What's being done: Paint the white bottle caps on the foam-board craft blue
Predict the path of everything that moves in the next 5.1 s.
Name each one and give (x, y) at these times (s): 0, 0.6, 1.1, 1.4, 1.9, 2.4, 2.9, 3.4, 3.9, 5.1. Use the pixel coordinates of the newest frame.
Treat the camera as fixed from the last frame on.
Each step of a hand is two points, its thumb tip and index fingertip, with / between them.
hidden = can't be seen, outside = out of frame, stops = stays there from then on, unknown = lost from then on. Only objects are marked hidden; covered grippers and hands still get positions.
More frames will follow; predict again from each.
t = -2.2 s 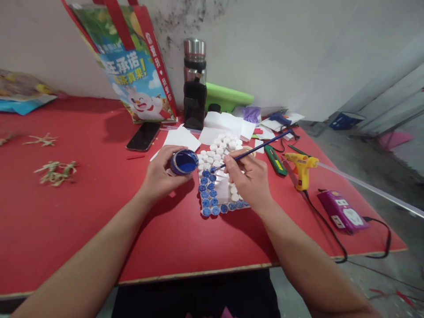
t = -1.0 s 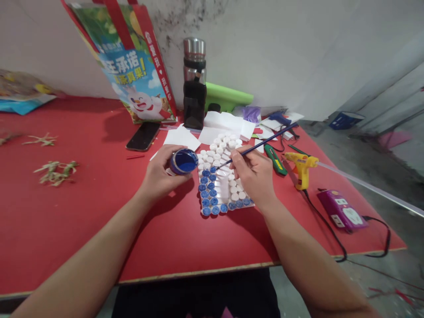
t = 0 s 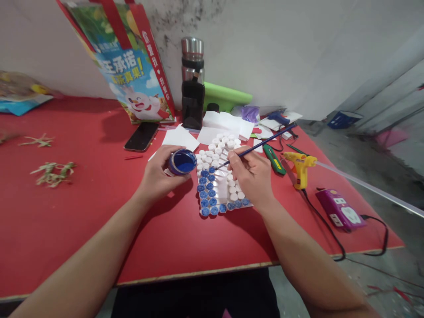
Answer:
long blue paintbrush: (254, 147) (253, 148) (254, 149) (252, 149) (254, 148) (258, 147) (253, 153) (251, 155) (256, 150) (250, 157)
right hand: (230, 153)/(229, 164) (228, 156)/(229, 167) (228, 156)/(229, 166) (225, 156)/(226, 165) (231, 154)/(230, 165) (232, 153)/(230, 162) (224, 157)/(223, 165) (222, 161)/(220, 166) (228, 154)/(227, 164) (227, 153)/(222, 163)

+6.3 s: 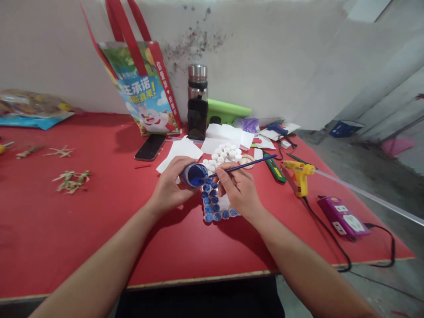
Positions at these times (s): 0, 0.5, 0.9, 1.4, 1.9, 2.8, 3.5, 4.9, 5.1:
long blue paintbrush: (239, 167) (253, 162) (264, 155) (256, 158) (258, 156) (259, 157) (258, 157) (258, 155) (261, 154)
right hand: (217, 170)/(216, 177) (228, 163)/(225, 172) (243, 154)/(240, 164) (234, 159)/(233, 167) (241, 155)/(239, 165) (238, 156)/(236, 165) (237, 157)/(235, 165) (238, 157)/(238, 168) (242, 155)/(241, 166)

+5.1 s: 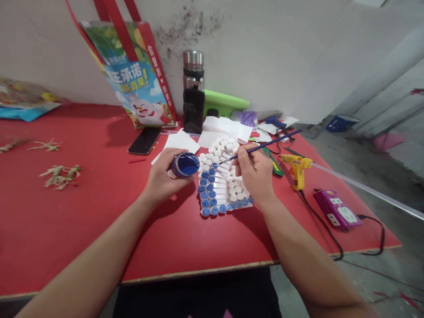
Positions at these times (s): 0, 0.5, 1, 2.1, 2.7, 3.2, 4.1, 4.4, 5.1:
long blue paintbrush: (258, 147) (258, 148) (259, 149) (254, 153) (254, 153) (258, 151) (255, 152) (264, 151) (268, 150)
right hand: (239, 147)/(238, 159) (238, 148)/(237, 160) (236, 150)/(235, 160) (230, 155)/(228, 162) (230, 155)/(229, 162) (235, 153)/(233, 160) (233, 153)/(232, 160) (237, 152)/(234, 158) (245, 145)/(241, 153)

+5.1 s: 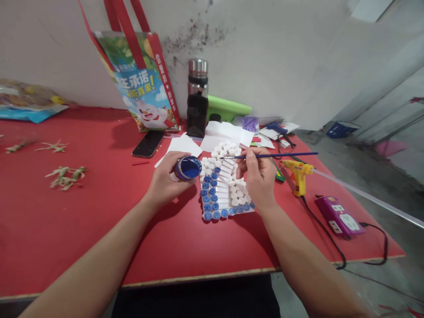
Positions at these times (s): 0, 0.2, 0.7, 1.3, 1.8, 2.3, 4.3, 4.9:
long blue paintbrush: (270, 155) (268, 152) (268, 144) (258, 148) (257, 148) (256, 149) (253, 161) (275, 142)
right hand: (248, 151)/(244, 158) (247, 147)/(244, 158) (247, 144)/(243, 155) (239, 149)/(236, 160) (239, 149)/(236, 160) (239, 150)/(235, 159) (252, 139)/(252, 154) (266, 134)/(263, 149)

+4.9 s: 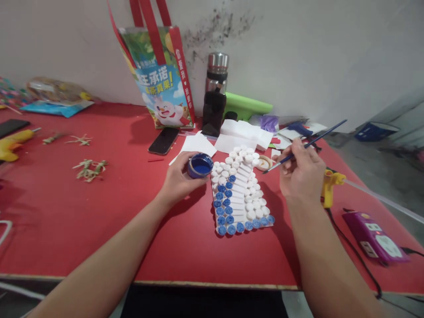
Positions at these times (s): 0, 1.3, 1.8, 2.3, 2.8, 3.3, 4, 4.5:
long blue paintbrush: (305, 146) (314, 157) (284, 157) (269, 165) (256, 165) (253, 165) (279, 156) (264, 158)
right hand: (294, 137)/(288, 153) (293, 145)/(273, 147) (261, 146)/(252, 159) (235, 164)/(234, 171) (228, 165)/(227, 172) (227, 165)/(226, 172) (250, 153)/(248, 165) (240, 159)/(240, 171)

